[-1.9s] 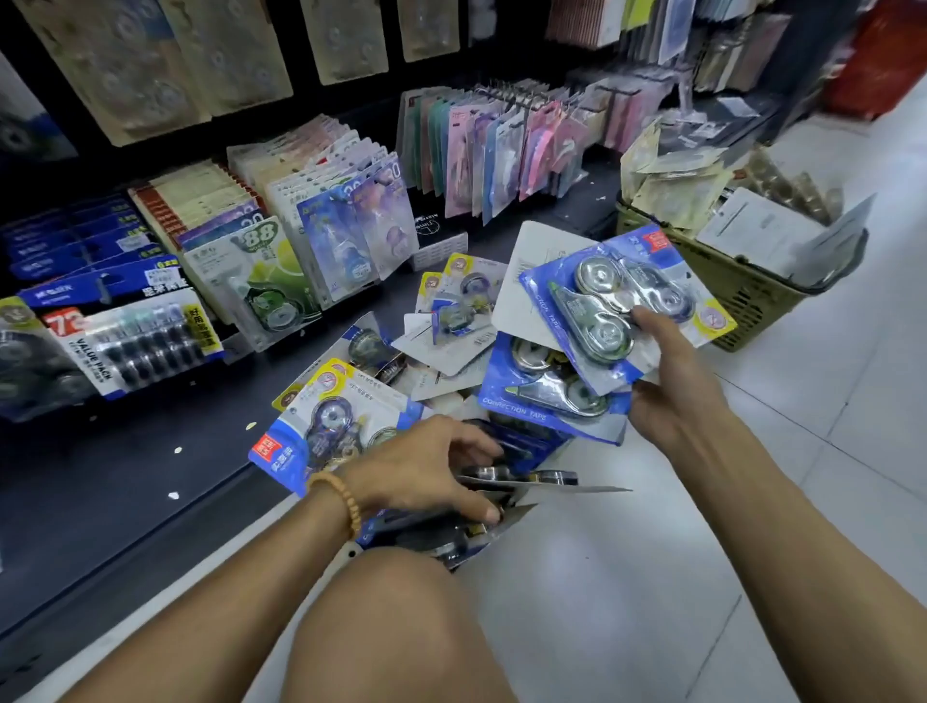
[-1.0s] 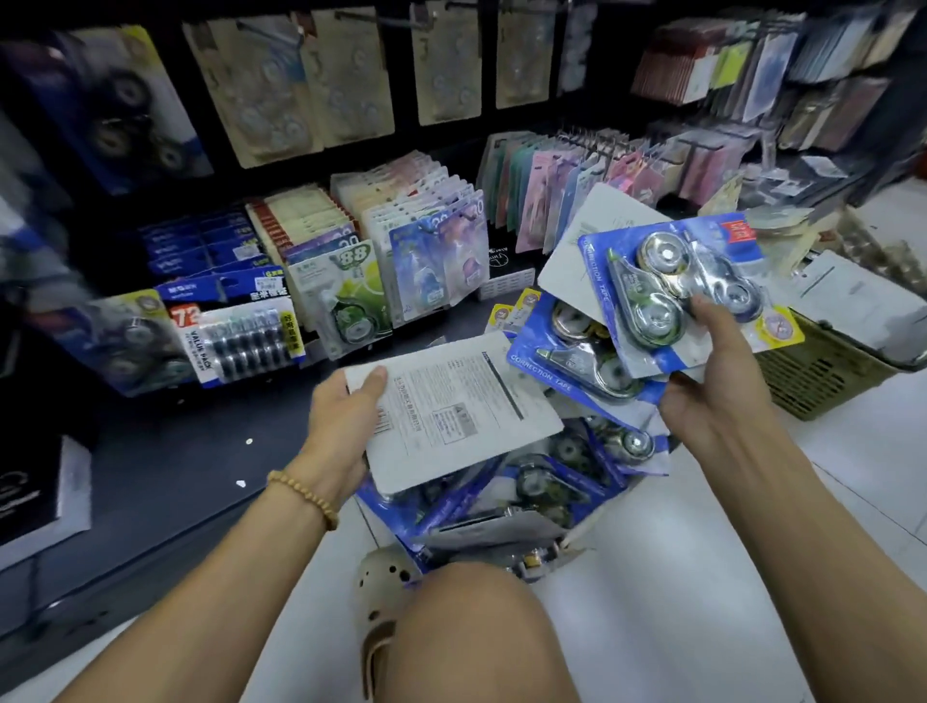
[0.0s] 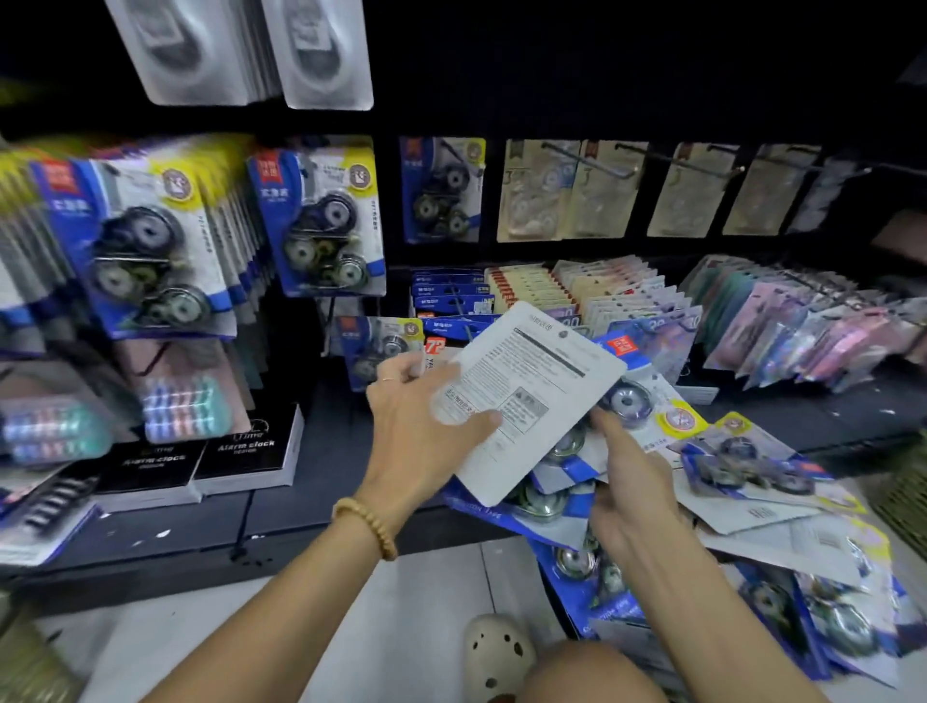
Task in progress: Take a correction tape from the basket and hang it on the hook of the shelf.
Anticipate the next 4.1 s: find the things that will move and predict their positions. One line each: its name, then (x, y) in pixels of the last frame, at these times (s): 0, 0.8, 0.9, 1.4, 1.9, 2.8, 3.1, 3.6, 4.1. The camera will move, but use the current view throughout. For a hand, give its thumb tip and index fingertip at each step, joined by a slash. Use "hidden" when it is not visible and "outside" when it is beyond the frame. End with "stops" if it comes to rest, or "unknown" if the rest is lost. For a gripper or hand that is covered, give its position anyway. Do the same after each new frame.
blue correction tape three-pack: (524, 399) (361, 286) (325, 281) (276, 235) (295, 229) (171, 181) (171, 181) hidden hidden
blue correction tape three-pack: (637, 406) (512, 329) (506, 318) (493, 304) (489, 303) (352, 314) (321, 261) (299, 259) (303, 248)
blue correction tape three-pack: (575, 354) (428, 333) (420, 322) (409, 306) (408, 310) (281, 347) (280, 366) (262, 390) (262, 402)
blue correction tape three-pack: (536, 500) (469, 430) (462, 420) (450, 404) (454, 410) (349, 443) (299, 458) (240, 498) (239, 509)
left hand: (497, 410)/(479, 365) (371, 323)/(382, 303) (332, 299)/(334, 285) (272, 255)/(260, 239) (290, 252)/(288, 252) (290, 352)/(305, 342) (262, 387)/(254, 358) (229, 419)/(210, 386) (230, 434)/(216, 401)
right hand: (574, 405)/(592, 417) (503, 338)/(521, 332) (501, 326)/(519, 324) (483, 315)/(498, 327) (479, 313)/(500, 337) (387, 314)/(399, 290) (361, 261)/(362, 237) (337, 254)/(334, 240) (341, 233)/(340, 216)

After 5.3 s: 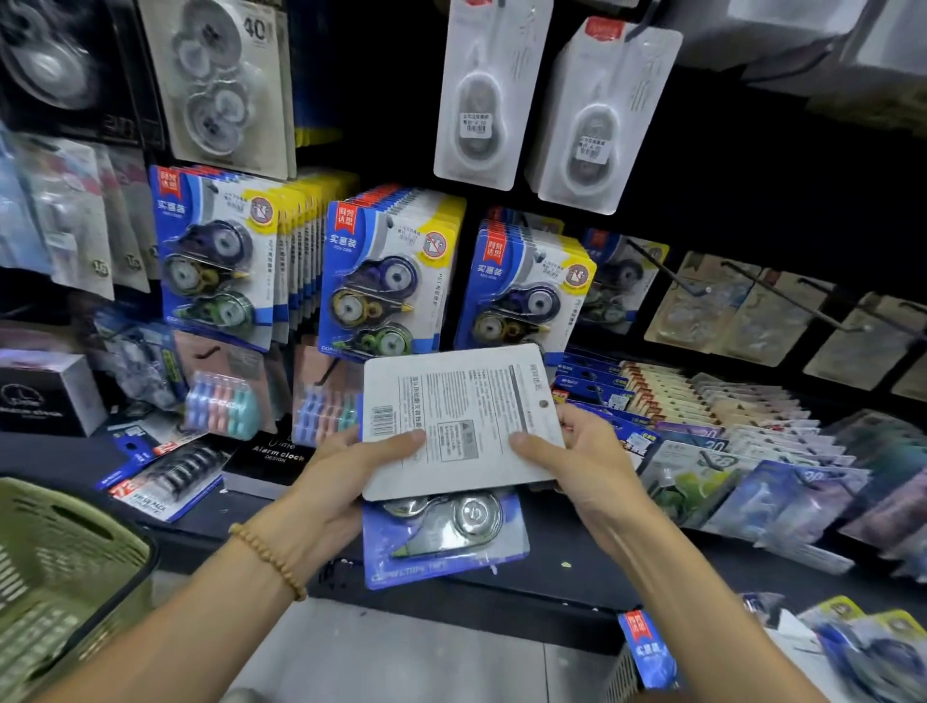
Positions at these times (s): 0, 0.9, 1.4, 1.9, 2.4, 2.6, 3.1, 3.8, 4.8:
blue correction tape three-pack: (461, 420) (545, 394) (616, 384) (511, 484) (523, 359) (528, 323) (520, 306) (533, 272) hidden
blue correction tape three-pack: (445, 529) (451, 504) (433, 504) (421, 575) (427, 469) (417, 454) (385, 452) (506, 402) (525, 300)
left hand: (424, 446)/(423, 424) (443, 439)/(456, 452) (421, 449)/(431, 451) (450, 432)/(457, 444) (416, 392)/(427, 403) (393, 386)/(404, 398) (346, 384)/(357, 393) (427, 358)/(445, 391) (429, 434)/(430, 433)
right hand: (511, 435)/(517, 417) (605, 383)/(603, 379) (678, 348)/(676, 348) (537, 402)/(543, 394) (554, 281)/(554, 285) (556, 254)/(557, 260) (557, 266)/(584, 268) (528, 366)/(544, 352) (543, 273)/(551, 292)

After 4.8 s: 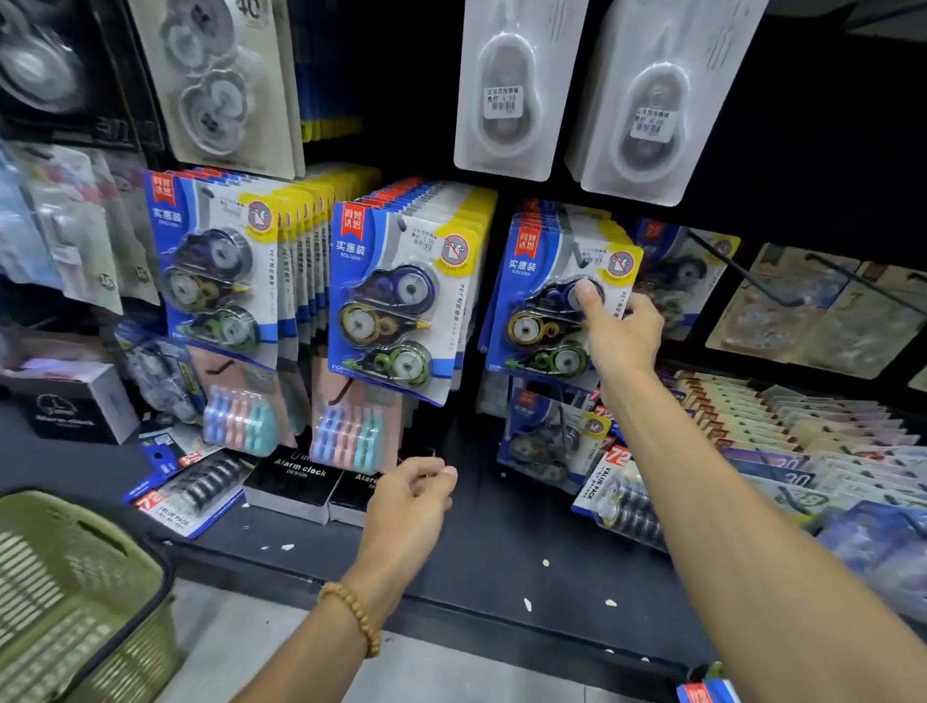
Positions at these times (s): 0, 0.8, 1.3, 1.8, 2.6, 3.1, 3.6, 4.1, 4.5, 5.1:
blue correction tape three-pack: (565, 304) (538, 289) stops
blue correction tape three-pack: outside outside outside outside outside outside outside outside outside (840, 661)
blue correction tape three-pack: hidden outside outside outside outside outside outside outside outside (868, 594)
left hand: (451, 469)/(452, 466) (567, 564)/(568, 553) outside outside outside outside outside outside outside (886, 681)/(804, 613)
right hand: (586, 278)/(596, 299) (737, 456)/(727, 456) outside outside outside outside outside outside outside outside

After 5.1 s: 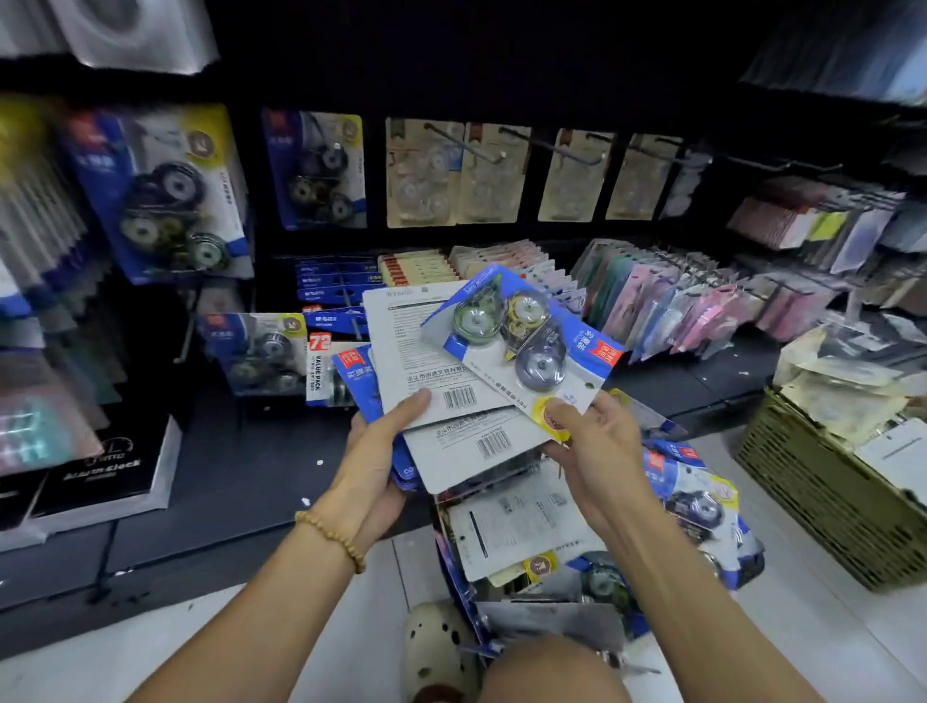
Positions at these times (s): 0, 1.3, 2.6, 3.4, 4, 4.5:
blue correction tape three-pack: (369, 399) outside outside outside outside outside
blue correction tape three-pack: (521, 345) (74, 237) (75, 215) (75, 215) (75, 215) hidden
blue correction tape three-pack: (427, 355) (53, 395) outside outside outside (72, 229)
blue correction tape three-pack: (475, 442) (28, 492) outside outside outside outside
left hand: (436, 403)/(424, 391) (99, 455)/(74, 441) outside outside outside (11, 467)/outside
right hand: (547, 403)/(551, 388) (147, 154)/(159, 168) (44, 433)/(86, 416) outside (58, 355)/(166, 334) (154, 201)/(223, 236)

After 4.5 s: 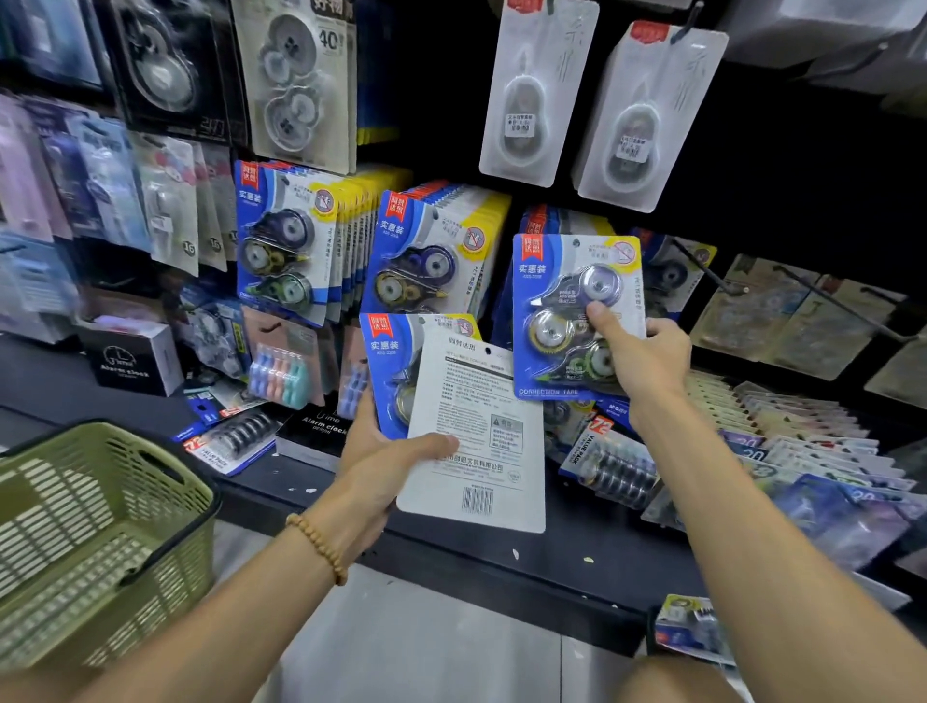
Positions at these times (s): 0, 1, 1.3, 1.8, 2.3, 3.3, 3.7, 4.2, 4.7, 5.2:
blue correction tape three-pack: (398, 370) (371, 386) (346, 403) (380, 410) (385, 430) (431, 408) (424, 408) (453, 406) (506, 399) (565, 324)
blue correction tape three-pack: hidden hidden hidden hidden hidden (444, 492) (434, 493) (383, 389) (423, 389) (443, 410)
blue correction tape three-pack: (579, 316) (570, 321) (559, 311) (559, 311) (559, 311) hidden hidden hidden hidden hidden
blue correction tape three-pack: (475, 432) (447, 447) (436, 456) (498, 432) (431, 404) (574, 337) (565, 322) (565, 292) (565, 292) hidden
left hand: (456, 448)/(424, 394) (434, 465)/(403, 414) (419, 473)/(392, 429) (411, 421)/(399, 399) (424, 435)/(416, 407) (437, 423)/(421, 401) (429, 424)/(410, 403) (445, 425)/(430, 399) (480, 418)/(461, 394) (441, 411)/(429, 392)
right hand: (595, 297)/(610, 328) (591, 303)/(610, 331) (581, 338)/(612, 358) (515, 414)/(516, 397) (414, 433)/(432, 395) (594, 311)/(612, 323) (583, 301)/(594, 316) (576, 320)/(598, 345) (520, 379)/(550, 370) (592, 290)/(621, 284)

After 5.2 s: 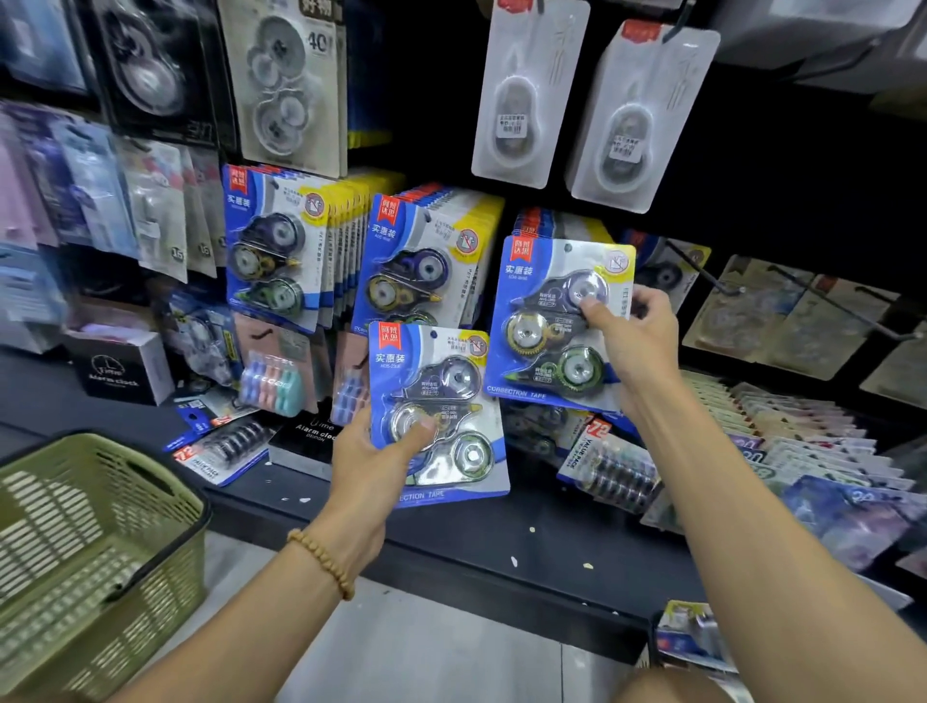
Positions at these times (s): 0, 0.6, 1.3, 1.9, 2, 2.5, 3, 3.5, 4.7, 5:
blue correction tape three-pack: (561, 326) (560, 316) (566, 290) hidden hidden hidden hidden hidden hidden hidden
blue correction tape three-pack: (437, 416) (422, 414) (510, 417) (560, 321) (564, 322) (559, 325) (560, 309) (560, 309) hidden hidden
left hand: (435, 417)/(423, 397) (404, 414)/(403, 397) (483, 418)/(485, 411) (448, 425)/(445, 420) (455, 429)/(452, 423) (466, 434)/(465, 430) (489, 456)/(491, 455) (635, 591)/(638, 598) outside outside/(805, 689)
right hand: (587, 292)/(616, 286) (584, 300)/(593, 315) (528, 380)/(541, 378) (590, 289)/(602, 292) (591, 291)/(604, 295) (586, 292)/(596, 299) (608, 324)/(613, 331) (846, 601)/(840, 603) outside outside

